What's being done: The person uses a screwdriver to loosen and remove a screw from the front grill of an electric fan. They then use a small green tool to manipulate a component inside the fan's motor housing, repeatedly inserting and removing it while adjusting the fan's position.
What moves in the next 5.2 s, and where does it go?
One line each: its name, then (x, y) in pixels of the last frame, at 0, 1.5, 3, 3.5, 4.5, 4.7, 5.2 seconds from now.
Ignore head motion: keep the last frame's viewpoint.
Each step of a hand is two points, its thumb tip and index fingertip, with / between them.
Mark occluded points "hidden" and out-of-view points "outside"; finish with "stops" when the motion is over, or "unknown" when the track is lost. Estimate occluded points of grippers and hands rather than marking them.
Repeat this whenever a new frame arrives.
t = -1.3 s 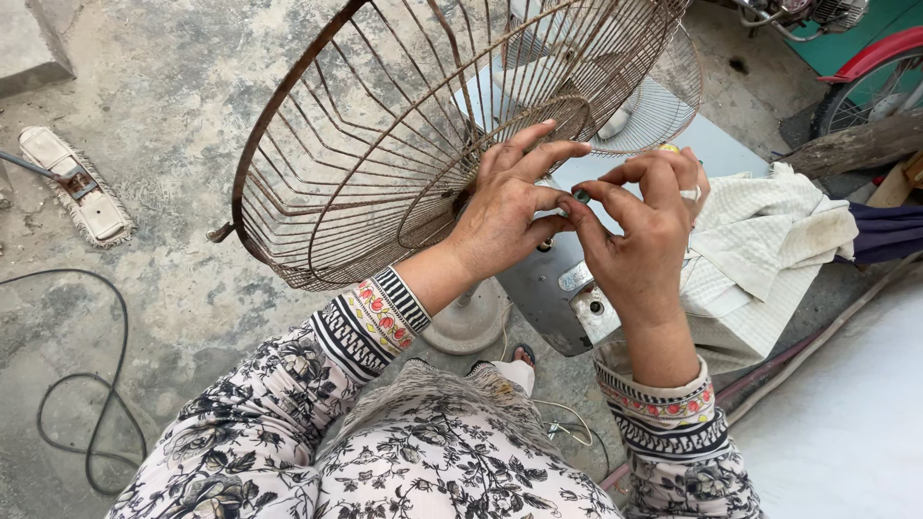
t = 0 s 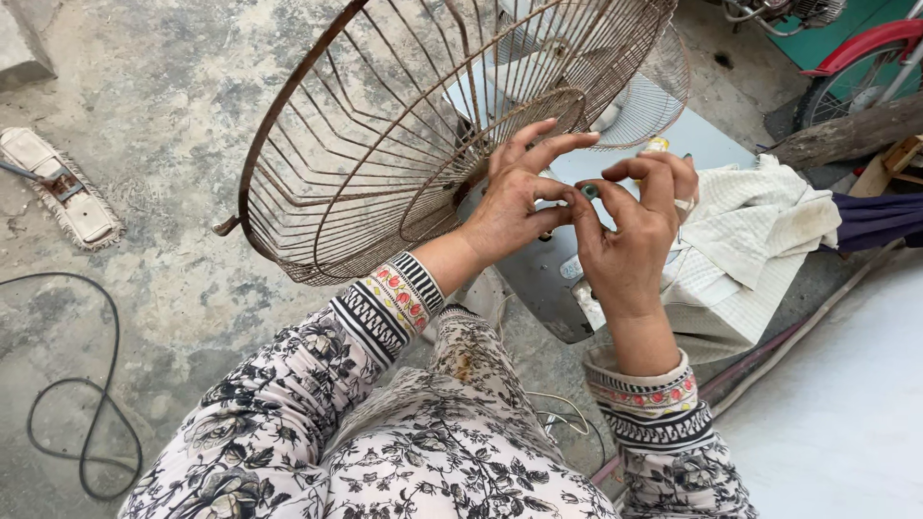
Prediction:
green-handled screwdriver: (588, 192) (594, 237) (422, 291) (458, 396) (443, 171) (478, 128) (522, 86)
left hand: (578, 223)/(574, 212) (583, 261)/(582, 233) (407, 298)/(415, 277) (434, 405)/(451, 378) (430, 171)/(447, 155) (461, 135)/(476, 121) (512, 96)/(522, 86)
right hand: (570, 196)/(587, 192) (556, 244)/(585, 209) (413, 300)/(431, 259) (440, 393)/(474, 364) (436, 183)/(463, 161) (474, 194)/(500, 180) (480, 182)/(495, 177)

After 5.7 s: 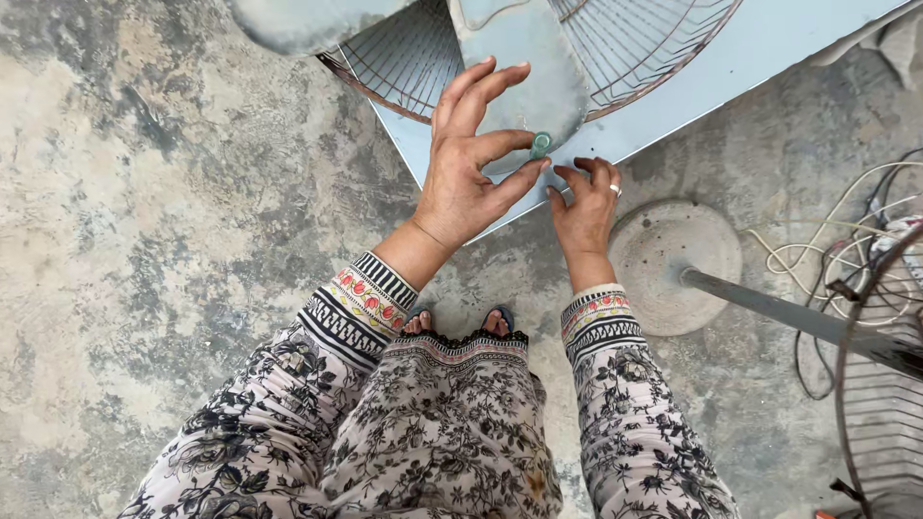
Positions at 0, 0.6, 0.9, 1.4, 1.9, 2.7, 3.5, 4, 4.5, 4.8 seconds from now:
green-handled screwdriver: (541, 144) (540, 139) (546, 147) (608, 218) outside hidden hidden hidden hidden hidden
small dark screw: hidden hidden hidden (630, 216) outside hidden hidden hidden outside hidden
left hand: (542, 171)/(535, 152) (542, 165)/(537, 143) (548, 174)/(544, 148) (600, 244)/(605, 217) outside unknown
right hand: (550, 194)/(558, 171) (549, 176)/(553, 168) (569, 180)/(571, 172) (632, 223)/(645, 215) outside unknown

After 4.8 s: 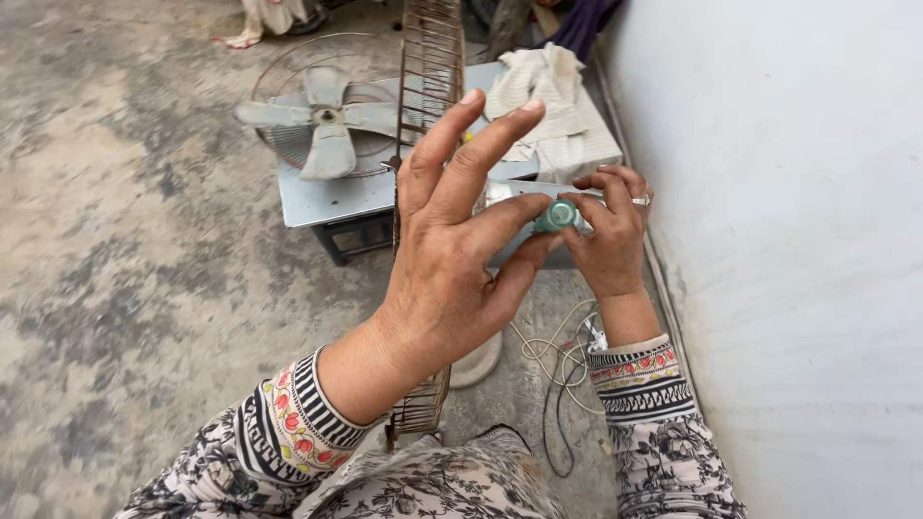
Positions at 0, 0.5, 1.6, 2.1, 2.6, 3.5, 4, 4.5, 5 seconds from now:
green-handled screwdriver: (558, 216) (542, 198) (551, 115) (545, 104) (541, 113) (528, 106) (532, 99) (544, 98) (544, 96)
left hand: (551, 240)/(550, 209) (555, 222)/(539, 188) (553, 138)/(539, 112) (551, 127)/(538, 103) (551, 131)/(536, 111) (538, 124)/(523, 111) (546, 120)/(532, 108) (551, 122)/(541, 104) (549, 121)/(543, 105)
right hand: (562, 220)/(564, 199) (536, 165)/(534, 155) (541, 155)/(534, 137) (547, 151)/(536, 138) (541, 156)/(530, 140) (534, 149)/(531, 139) (553, 94)/(529, 75) (543, 96)/(531, 69) (544, 97)/(533, 71)

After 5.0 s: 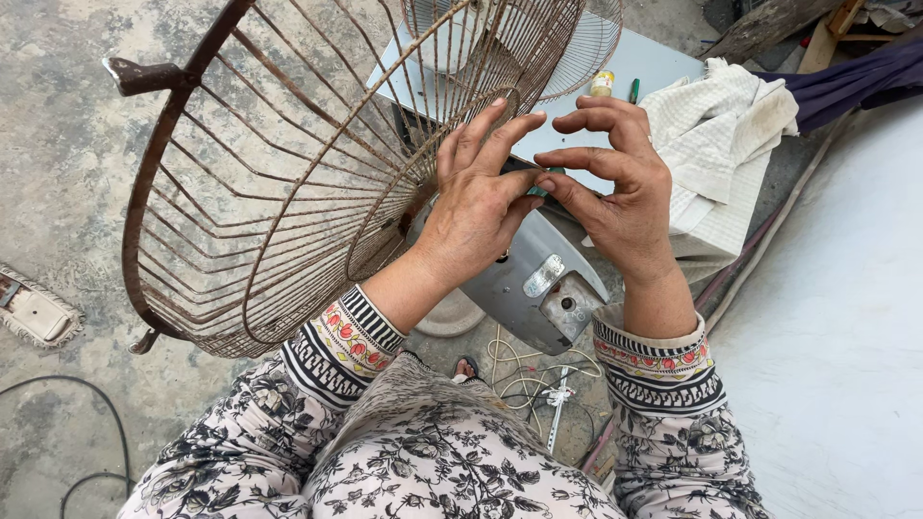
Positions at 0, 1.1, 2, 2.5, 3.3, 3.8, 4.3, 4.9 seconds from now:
right hand: (535, 188)/(540, 157) (530, 183)/(552, 162) (535, 190)/(551, 162) (536, 188)/(547, 166) (536, 191)/(556, 175) (538, 186)/(554, 166) (531, 177)/(560, 167) (531, 188)/(560, 172)

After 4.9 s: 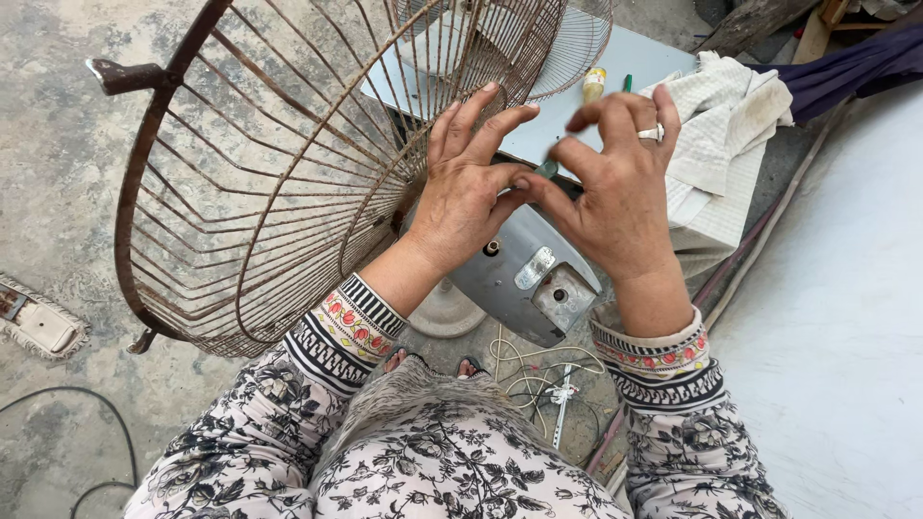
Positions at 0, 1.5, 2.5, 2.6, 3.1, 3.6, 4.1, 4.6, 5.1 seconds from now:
green-handled screwdriver: (544, 170) (541, 170) (542, 170) (542, 169) (551, 174) (554, 175) (556, 163) (576, 185) (483, 203)
left hand: (537, 201)/(534, 183) (535, 201)/(531, 184) (536, 198)/(535, 180) (537, 198)/(536, 181) (540, 200)/(539, 183) (542, 203)/(547, 184) (539, 184)/(532, 174) (561, 222)/(562, 200) (479, 212)/(487, 191)
right hand: (525, 182)/(554, 166) (524, 169)/(559, 165) (530, 165)/(555, 162) (532, 162)/(557, 163) (538, 172)/(569, 170) (544, 147)/(568, 168) (514, 162)/(555, 160) (524, 189)/(552, 163) (435, 217)/(456, 150)

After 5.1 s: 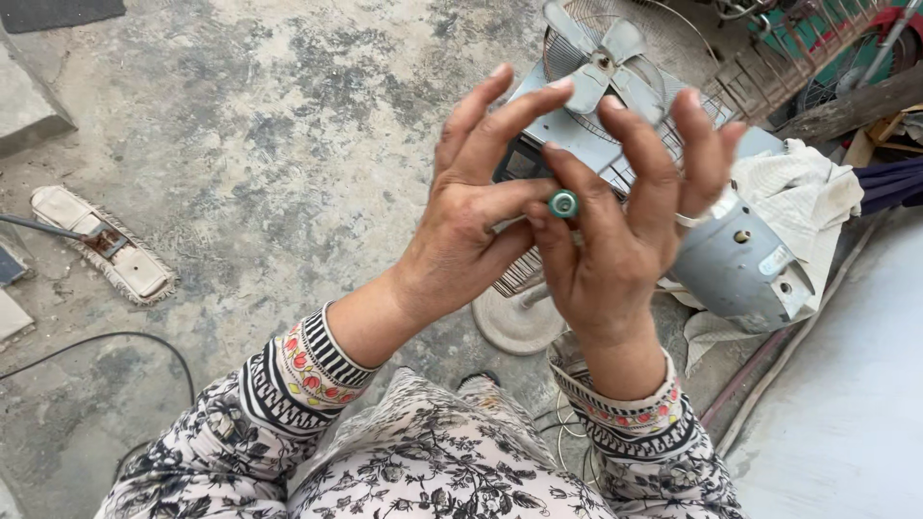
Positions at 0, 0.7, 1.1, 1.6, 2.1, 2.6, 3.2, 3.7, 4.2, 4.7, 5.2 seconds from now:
green-handled screwdriver: (562, 205) (387, 76) (406, 72) (449, 132) (444, 86) (462, 69) (484, 115) (474, 128) (490, 105) (517, 88) (548, 105)
small dark screw: hidden hidden hidden hidden hidden hidden hidden hidden hidden (521, 160) (557, 191)
left hand: (554, 214)/(566, 196) (391, 95)/(389, 99) (405, 95)/(400, 87) (439, 151)/(447, 137) (434, 98)/(446, 82) (454, 79)/(462, 70) (477, 122)/(485, 117) (467, 134)/(475, 130) (482, 111)/(492, 104) (505, 97)/(519, 89) (531, 119)/(552, 104)
right hand: (526, 205)/(548, 157) (361, 69)/(384, 49) (383, 63)/(408, 46) (433, 128)/(451, 111) (434, 80)/(459, 55) (471, 167)/(485, 160) (463, 193)/(473, 188) (452, 192)/(456, 192) (472, 161)/(477, 162) (514, 163)/(521, 160) (545, 194)/(555, 191)

